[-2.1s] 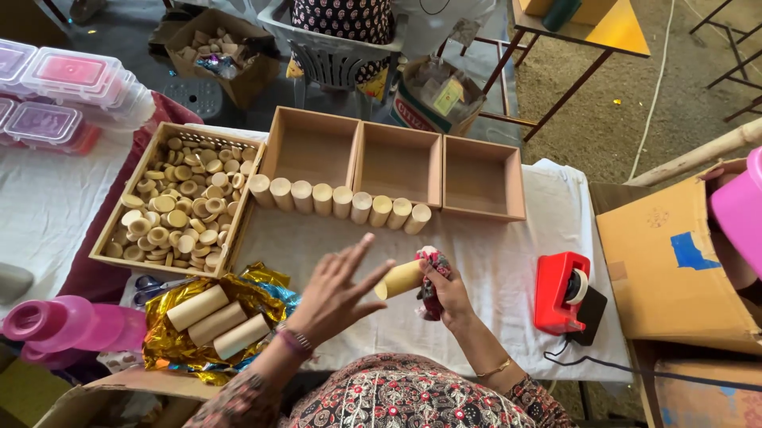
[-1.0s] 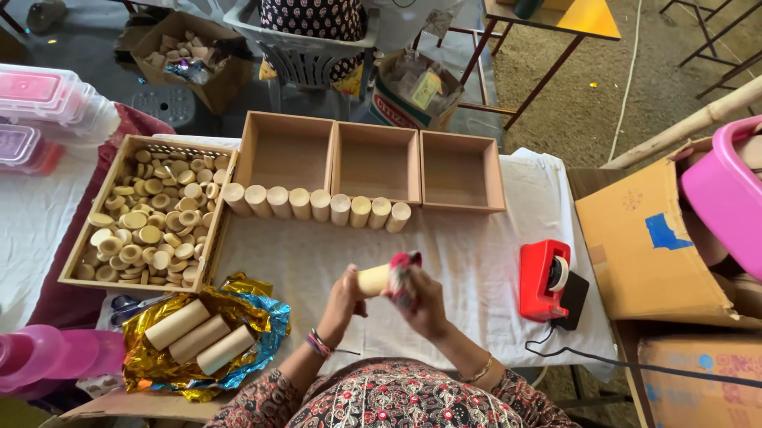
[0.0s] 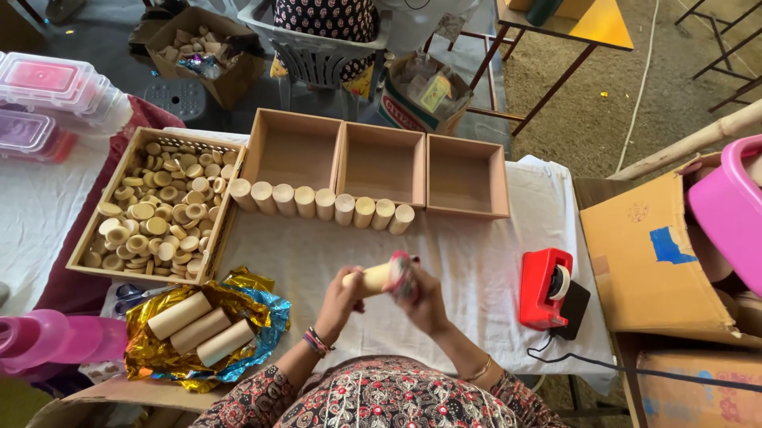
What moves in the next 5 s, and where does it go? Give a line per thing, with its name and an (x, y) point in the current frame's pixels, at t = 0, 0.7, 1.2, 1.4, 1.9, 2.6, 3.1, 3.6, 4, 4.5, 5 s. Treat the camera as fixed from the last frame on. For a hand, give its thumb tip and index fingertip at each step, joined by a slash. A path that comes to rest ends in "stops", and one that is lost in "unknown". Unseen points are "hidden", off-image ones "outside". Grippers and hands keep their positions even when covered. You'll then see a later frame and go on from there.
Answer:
pale wooden cylinder: (370, 281) (388, 273) (387, 274) (384, 288) (374, 282) (389, 278) (372, 279) (373, 292) (382, 276) (376, 268) (371, 282)
red patterned cloth: (402, 276) (422, 263) (416, 260) (417, 272) (410, 269) (417, 260) (411, 276) (398, 291) (415, 274) (408, 271) (399, 286)
left hand: (355, 272)/(365, 278) (382, 284)/(373, 268) (390, 288)/(380, 264) (370, 279)/(378, 287) (367, 273)/(371, 277) (389, 299)/(380, 270) (353, 270)/(354, 270) (345, 275)/(360, 293) (361, 273)/(363, 271) (354, 257)/(358, 266) (347, 265)/(359, 275)
right hand: (389, 284)/(394, 275) (406, 269)/(408, 268) (402, 259)/(405, 264) (401, 274)/(403, 266) (393, 277)/(397, 268) (406, 253)/(407, 265) (394, 286)/(402, 270) (379, 299)/(395, 275) (393, 282)/(402, 270) (397, 280)/(401, 269) (388, 296)/(396, 284)

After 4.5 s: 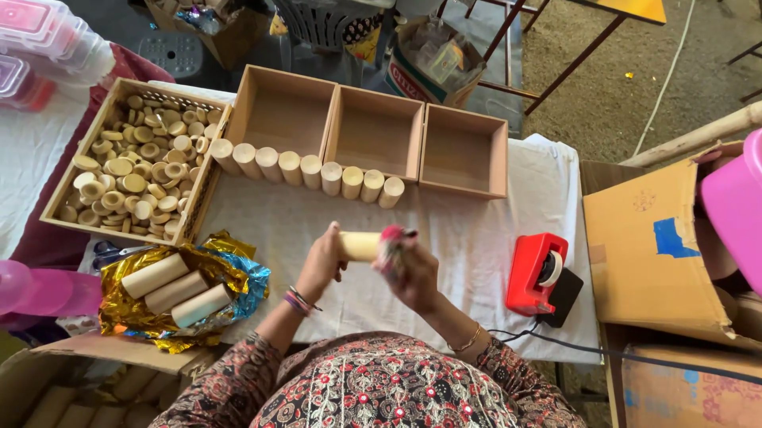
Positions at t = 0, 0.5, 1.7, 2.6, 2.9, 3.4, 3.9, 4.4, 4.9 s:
pale wooden cylinder: (362, 246) (356, 260) (384, 246) (373, 251) (382, 268) (374, 254) (377, 265) (383, 267) (387, 264)
red patterned cloth: (393, 251) (383, 265) (421, 238) (410, 241) (413, 243) (408, 238) (409, 235) stops
left hand: (342, 233)/(346, 243) (334, 241)/(346, 252) (377, 258)/(369, 240) (365, 248)/(367, 252) (388, 267)/(392, 251) (376, 265)/(376, 238) (378, 265)/(389, 259) (387, 264)/(399, 245) (395, 278)/(397, 240)
right hand: (382, 259)/(386, 248) (371, 275)/(380, 263) (407, 245)/(408, 247) (392, 254)/(401, 246) (395, 253)/(397, 238) (390, 249)/(391, 234) (395, 252)/(394, 239) (404, 238)/(396, 229) (405, 236)/(400, 229)

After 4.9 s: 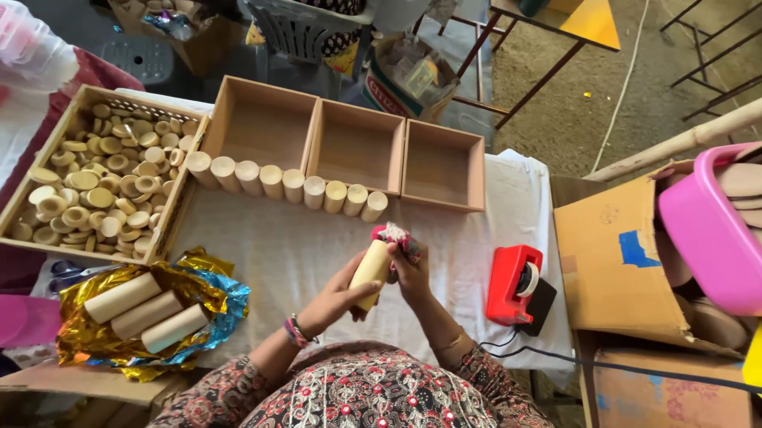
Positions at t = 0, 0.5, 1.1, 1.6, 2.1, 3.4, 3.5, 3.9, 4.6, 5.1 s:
pale wooden cylinder: (370, 273) (367, 275) (351, 263) (376, 279) (353, 298) (340, 257) (351, 245) (358, 260) (344, 273) (374, 275)
red patterned cloth: (395, 241) (405, 235) (370, 270) (381, 259) (368, 254) (379, 259) (392, 245) (390, 259) (378, 284) (398, 243)
left hand: (379, 288)/(380, 250) (369, 279)/(371, 239) (355, 248)/(343, 256) (382, 300)/(377, 277) (346, 257)/(347, 237) (319, 243)/(310, 235) (334, 246)/(313, 221) (354, 279)/(345, 251) (318, 252)/(332, 269) (378, 291)/(367, 258)
right hand: (389, 246)/(383, 239) (408, 237)/(397, 234) (347, 294)/(356, 265) (394, 252)/(368, 260) (360, 263)/(356, 253) (355, 270)/(361, 259) (371, 256)/(373, 247) (381, 252)/(376, 260) (357, 290)/(370, 273) (380, 250)/(383, 241)

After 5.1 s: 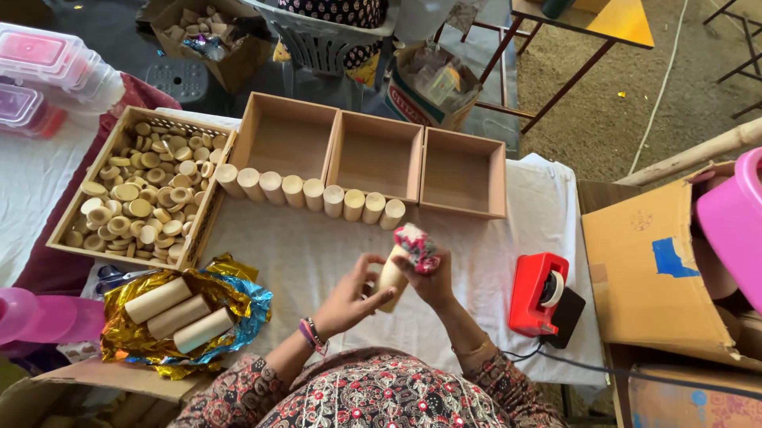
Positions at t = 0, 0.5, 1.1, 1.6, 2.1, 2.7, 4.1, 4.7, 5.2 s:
pale wooden cylinder: (392, 279) (360, 264) (357, 256) (372, 254) (378, 258) (377, 262) (370, 277) (391, 260) (397, 267)
red patterned cloth: (416, 247) (378, 257) (376, 266) (392, 260) (399, 259) (393, 266) (388, 262) (420, 248) (422, 284)
left hand: (396, 295)/(385, 262) (355, 241)/(351, 240) (348, 227)/(353, 246) (362, 241)/(359, 238) (367, 244)/(373, 243) (373, 251)/(375, 245) (364, 247)/(360, 231) (396, 289)/(398, 260) (371, 248)/(383, 264)
right hand: (398, 255)/(401, 245) (362, 295)/(368, 252) (358, 288)/(367, 261) (378, 281)/(383, 265) (383, 291)/(384, 270) (383, 291)/(390, 270) (382, 273)/(389, 245) (418, 237)/(410, 237) (424, 271)/(411, 259)

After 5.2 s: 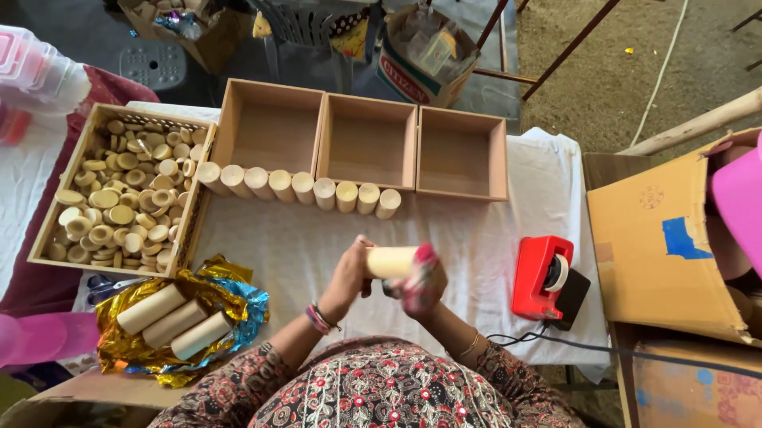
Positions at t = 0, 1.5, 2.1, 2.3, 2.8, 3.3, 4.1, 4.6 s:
pale wooden cylinder: (391, 262) (375, 258) (382, 265) (373, 264) (370, 259) (365, 254) (384, 262) (353, 232)
red patterned cloth: (417, 278) (399, 252) (397, 276) (392, 263) (388, 257) (380, 256) (417, 242) (372, 256)
left hand: (362, 244)/(376, 258) (376, 247)/(370, 245) (381, 256)/(378, 251) (372, 245)/(364, 252) (366, 240)/(362, 249) (360, 233)/(365, 217) (380, 249)/(384, 254) (362, 216)/(351, 218)
right hand: (418, 265)/(405, 252) (378, 284)/(391, 251) (386, 300)/(378, 270) (389, 277)/(398, 248) (386, 273)/(394, 243) (379, 280)/(386, 245) (401, 251)/(398, 248) (363, 283)/(366, 259)

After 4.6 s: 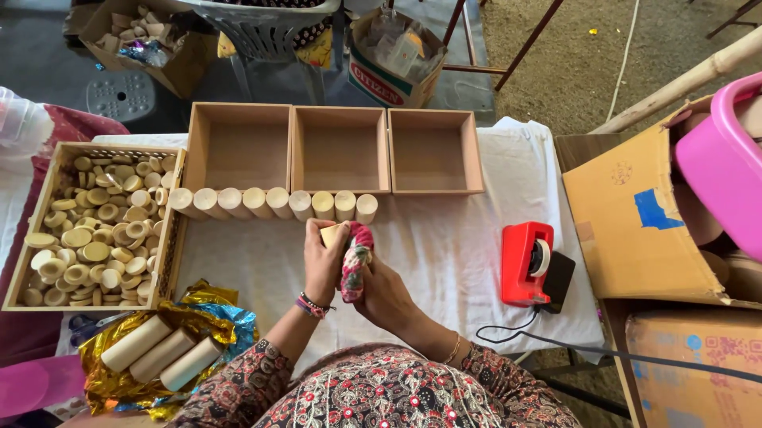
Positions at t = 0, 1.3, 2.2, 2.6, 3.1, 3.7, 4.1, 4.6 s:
pale wooden cylinder: (333, 238) (370, 252) (391, 203) (389, 202) (392, 200) (382, 199) stops
red patterned cloth: (355, 260) (395, 252) (423, 261) (426, 259) (419, 261) (412, 261) (407, 268) (408, 267)
left hand: (341, 221)/(331, 224) (363, 227)/(361, 233) (397, 204)/(403, 191) (368, 204)/(395, 178) (394, 208)/(397, 184) (366, 226)/(363, 186) (224, 273)/(207, 258) (148, 349)/(133, 323)
right hand: (348, 288)/(349, 264) (396, 261)/(394, 254) (417, 261)/(418, 263) (417, 259)/(418, 261) (411, 264)/(413, 271) (399, 275)/(413, 257) (392, 288)/(407, 255) (395, 283)/(410, 253)

